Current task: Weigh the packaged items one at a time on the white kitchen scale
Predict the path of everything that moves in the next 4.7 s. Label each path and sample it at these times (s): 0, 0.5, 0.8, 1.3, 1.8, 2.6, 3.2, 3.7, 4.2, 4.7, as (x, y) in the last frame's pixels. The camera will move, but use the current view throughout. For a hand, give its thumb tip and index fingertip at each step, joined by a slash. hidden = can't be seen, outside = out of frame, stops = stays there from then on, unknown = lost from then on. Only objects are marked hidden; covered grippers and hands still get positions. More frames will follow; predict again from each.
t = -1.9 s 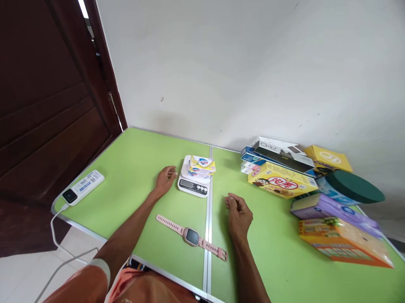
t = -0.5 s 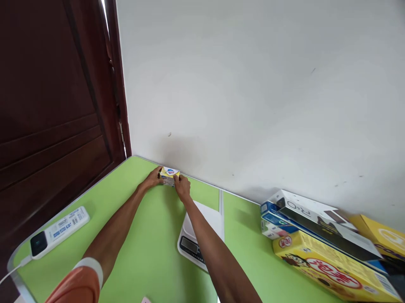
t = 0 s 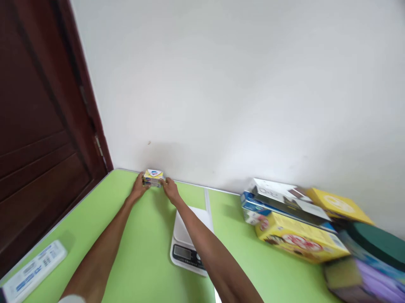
orange packet: outside outside outside outside (269, 266) (190, 213) (187, 211) (187, 211) (187, 212) (169, 201)
left hand: (150, 186)/(145, 172) (219, 225)/(212, 203) outside/(325, 292) outside/(337, 290) outside/(245, 248) (176, 228)/(176, 207) (162, 220)/(165, 210) (164, 215)/(163, 209) (207, 229)/(175, 201) (179, 215)/(158, 200)
right hand: (160, 177)/(160, 183) outside outside outside outside/(273, 284) (211, 226)/(205, 216) (231, 236)/(223, 231) (229, 236)/(222, 231) (226, 236)/(218, 223) (177, 218)/(177, 202)

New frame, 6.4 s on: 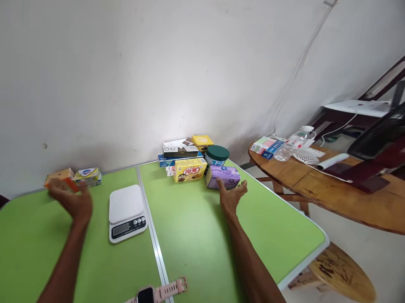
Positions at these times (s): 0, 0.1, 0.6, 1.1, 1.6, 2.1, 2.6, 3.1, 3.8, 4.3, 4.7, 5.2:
purple tissue pack: (223, 177) (223, 177) (215, 180) (161, 190) (125, 196) (124, 196) (124, 196) (125, 195) (106, 197) (37, 218) (41, 210) (41, 210)
pink smartwatch: (146, 296) (146, 296) (146, 296) (146, 296) (146, 296) (152, 299) (130, 284) (120, 268) outside outside outside outside
left hand: (90, 181)/(59, 179) (146, 186)/(131, 174) (219, 190)/(201, 172) (163, 208)/(142, 189) (123, 207)/(110, 197) outside/(152, 286) (138, 289)/(130, 281) (75, 276)/(111, 251) outside outside outside/(31, 296) outside/(138, 287)
right hand: (224, 179)/(245, 180) (241, 177)/(241, 176) (229, 183)/(220, 185) (170, 201)/(167, 199) (139, 202)/(140, 192) (159, 199)/(157, 198) (155, 200)/(155, 194) (125, 202)/(129, 185) (104, 204)/(112, 188) (32, 226)/(52, 209) (36, 224)/(61, 196) (177, 189)/(184, 183)

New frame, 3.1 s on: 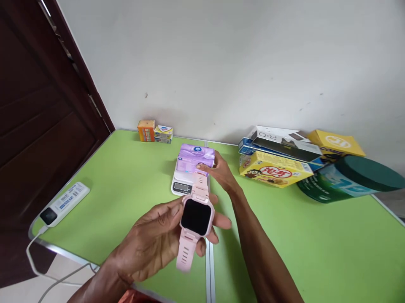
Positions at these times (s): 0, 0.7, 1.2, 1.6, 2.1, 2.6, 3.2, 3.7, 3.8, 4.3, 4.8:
purple tissue pack: (196, 159) (182, 153) (131, 146) (132, 141) stops
pink smartwatch: (196, 216) (167, 225) (148, 212) (145, 214) (236, 270) (307, 301) outside (243, 288) (229, 281) (191, 250) (194, 250)
yellow snack box with red logo: (275, 171) (275, 171) (275, 171) (275, 171) (275, 171) (275, 171) (277, 167) (277, 166) (277, 166) (262, 163) (256, 164)
left hand: (182, 201)/(213, 202) (118, 216)/(158, 208) (116, 207)/(139, 195) (117, 207)/(141, 191) (200, 283)/(275, 263) outside/(360, 286) unknown
right hand: (197, 165)/(202, 152) (181, 158)/(187, 147) (128, 149)/(138, 144) (131, 149)/(145, 137) (256, 182)/(267, 180) (269, 168)/(304, 174) (259, 168)/(310, 168) (257, 167)/(309, 167) (257, 166)/(309, 167) (268, 164)/(279, 160) (260, 174)/(263, 165)

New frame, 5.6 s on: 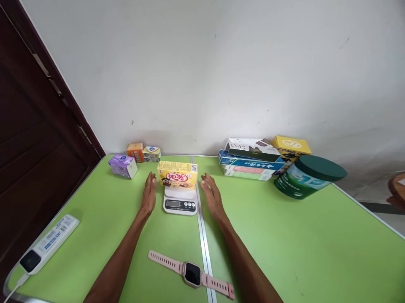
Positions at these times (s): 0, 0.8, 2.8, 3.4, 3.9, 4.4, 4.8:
yellow snack box with red logo: (177, 176) (177, 176) hidden (146, 159) stops
green lidded tub: (308, 177) (308, 177) (308, 177) (309, 176) (294, 184) (267, 191) (203, 169)
left hand: (154, 179)/(152, 172) (145, 181)/(143, 177) (137, 174)/(126, 168) (137, 177)/(129, 175) (159, 179)/(149, 172) (282, 214)/(246, 186) (209, 185)/(191, 169)

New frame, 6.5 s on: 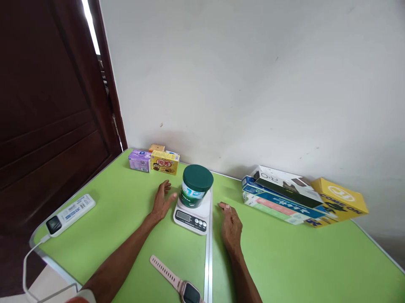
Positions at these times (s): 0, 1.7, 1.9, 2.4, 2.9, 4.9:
green lidded tub: (196, 185) (155, 162) stops
black and white RiO box: (288, 188) (288, 188) (288, 188) (288, 188) (284, 183) (197, 199)
left hand: (176, 192)/(170, 181) (162, 173)/(150, 164) (164, 175)/(145, 160) (250, 176)/(234, 160) unknown
right hand: (228, 206)/(218, 204) (157, 162)/(162, 158) (181, 171)/(186, 162) (331, 198)/(327, 196) (327, 193)/(309, 191) (220, 211)/(218, 200)

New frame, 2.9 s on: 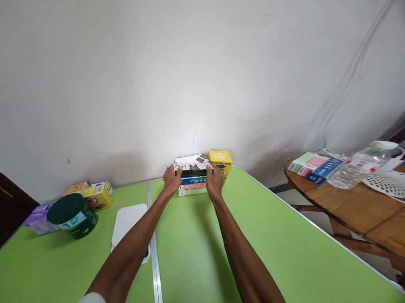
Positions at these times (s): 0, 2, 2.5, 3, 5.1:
black and white RiO box: (191, 168) (126, 228) (125, 233) (128, 233) (45, 239)
right hand: (209, 164)/(206, 166) (146, 227)/(151, 213) (146, 231)/(154, 215) (147, 234)/(153, 218) (174, 221)/(174, 213)

